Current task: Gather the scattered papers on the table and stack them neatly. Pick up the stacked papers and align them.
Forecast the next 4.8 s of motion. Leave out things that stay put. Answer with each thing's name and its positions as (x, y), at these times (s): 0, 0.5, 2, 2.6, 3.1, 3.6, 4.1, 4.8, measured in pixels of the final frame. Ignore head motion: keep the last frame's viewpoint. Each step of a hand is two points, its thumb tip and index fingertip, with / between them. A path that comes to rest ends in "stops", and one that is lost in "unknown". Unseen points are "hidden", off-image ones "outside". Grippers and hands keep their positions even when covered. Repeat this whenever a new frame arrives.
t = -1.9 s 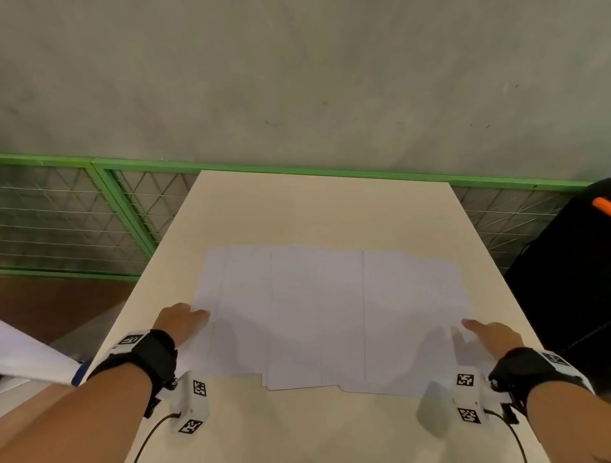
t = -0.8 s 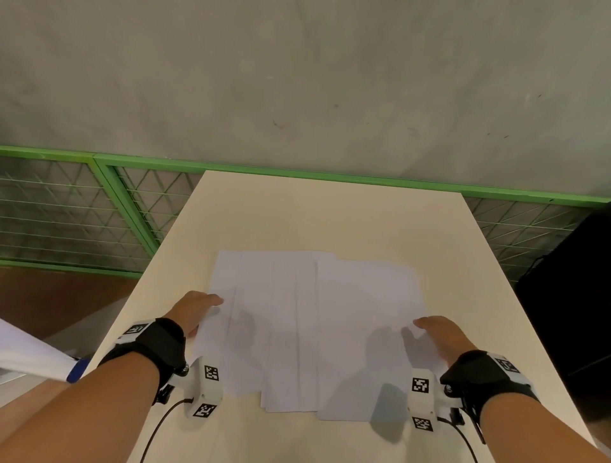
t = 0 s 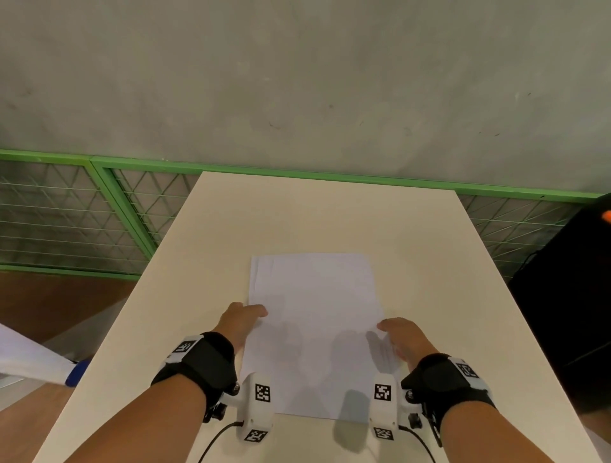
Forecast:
stack of white paper sheets: (313, 330) (313, 329) (313, 339) (315, 342) (333, 273) (345, 295) (342, 304) (341, 302)
left hand: (266, 315)/(253, 315) (279, 328)/(264, 319) (274, 346)/(257, 344) (266, 353)/(270, 342) (282, 277)/(276, 250) (293, 286)/(289, 264) (303, 274)/(279, 245) (273, 224)/(272, 249)
right hand: (374, 327)/(377, 327) (364, 336)/(366, 335) (358, 345)/(358, 351) (362, 358)/(362, 342) (381, 297)/(388, 277) (397, 290)/(404, 280) (396, 289)/(423, 251) (413, 280)/(423, 226)

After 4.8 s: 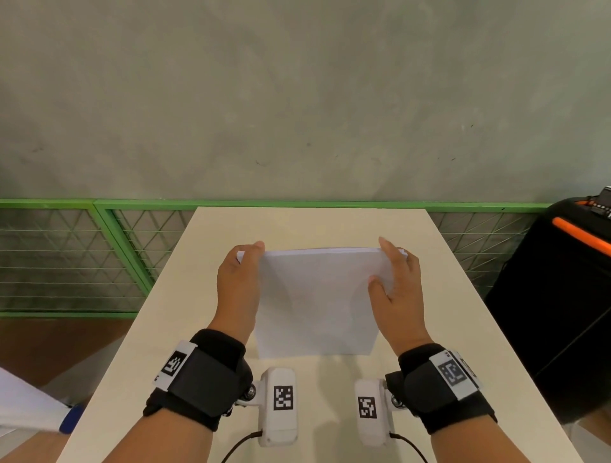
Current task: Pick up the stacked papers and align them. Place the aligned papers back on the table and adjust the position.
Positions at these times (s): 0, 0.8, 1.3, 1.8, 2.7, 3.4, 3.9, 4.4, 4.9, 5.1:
stack of white paper sheets: (318, 301) (322, 301) (324, 305) (322, 302) (322, 298) (314, 335) stops
left hand: (259, 241)/(259, 261) (283, 283)/(275, 262) (289, 293)/(281, 273) (265, 240)/(273, 260) (283, 327)/(280, 307) (274, 369)/(260, 348) (284, 400)/(273, 358) (281, 409)/(268, 357) (268, 395)/(259, 371) (268, 393)/(259, 367)
right hand: (375, 279)/(379, 236) (369, 291)/(373, 269) (371, 308)/(373, 284) (382, 264)/(373, 259) (357, 328)/(361, 305) (364, 376)/(364, 365) (366, 375)/(359, 350) (351, 374)/(356, 356) (365, 394)/(369, 371) (362, 393)/(367, 369)

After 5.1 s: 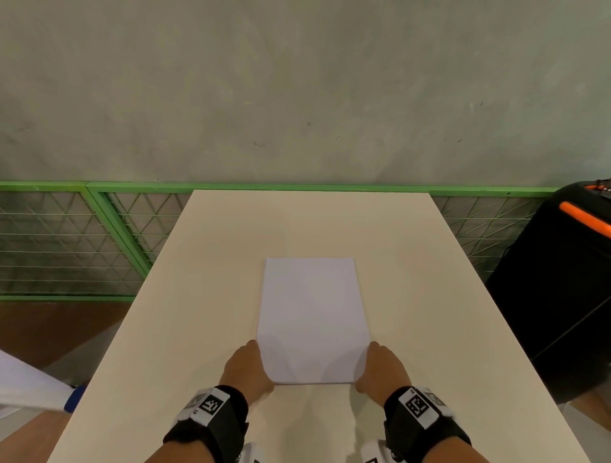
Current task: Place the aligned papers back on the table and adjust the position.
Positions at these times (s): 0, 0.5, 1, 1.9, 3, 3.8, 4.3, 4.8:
stack of white paper sheets: (312, 319) (313, 314) (295, 309) (324, 276) (312, 303) (315, 302) (314, 303) (318, 325)
left hand: (267, 378)/(258, 353) (271, 352)/(269, 351) (279, 343)/(279, 329) (248, 290)/(252, 267) (249, 294)/(249, 278) (247, 296)/(249, 280) (228, 304)/(240, 309) (234, 311)/(229, 284)
right hand: (362, 379)/(367, 354) (366, 358)/(366, 360) (315, 365)/(313, 366) (398, 284)/(395, 274) (409, 263)/(394, 267) (413, 279)/(380, 292) (409, 282)/(393, 301) (399, 310)/(397, 284)

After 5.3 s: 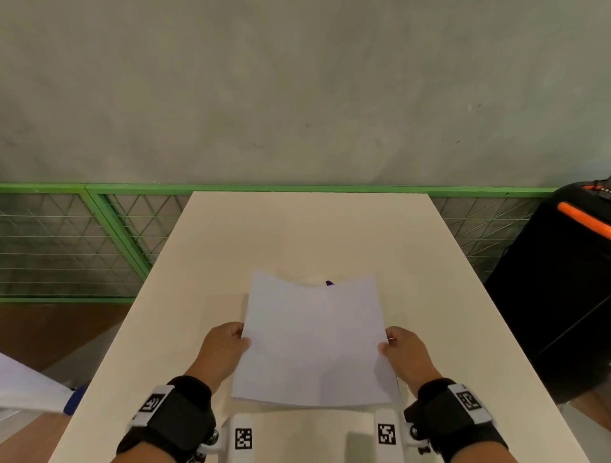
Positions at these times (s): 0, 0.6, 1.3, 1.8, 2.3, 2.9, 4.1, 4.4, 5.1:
stack of white paper sheets: (315, 342) (320, 302) (321, 301) (320, 302) (316, 336) (315, 311) (312, 306) stops
left hand: (246, 342)/(255, 342) (261, 305)/(255, 288) (261, 309)/(260, 290) (259, 315)/(261, 301) (257, 349)/(242, 326) (252, 348)/(254, 315) (260, 338)/(261, 332) (254, 351)/(251, 351) (257, 350)/(244, 339)
right hand: (383, 346)/(383, 351) (383, 308)/(390, 288) (388, 321)/(385, 303) (390, 324)/(386, 319) (387, 337)/(384, 338) (378, 320)/(380, 316) (374, 355)/(381, 336) stops

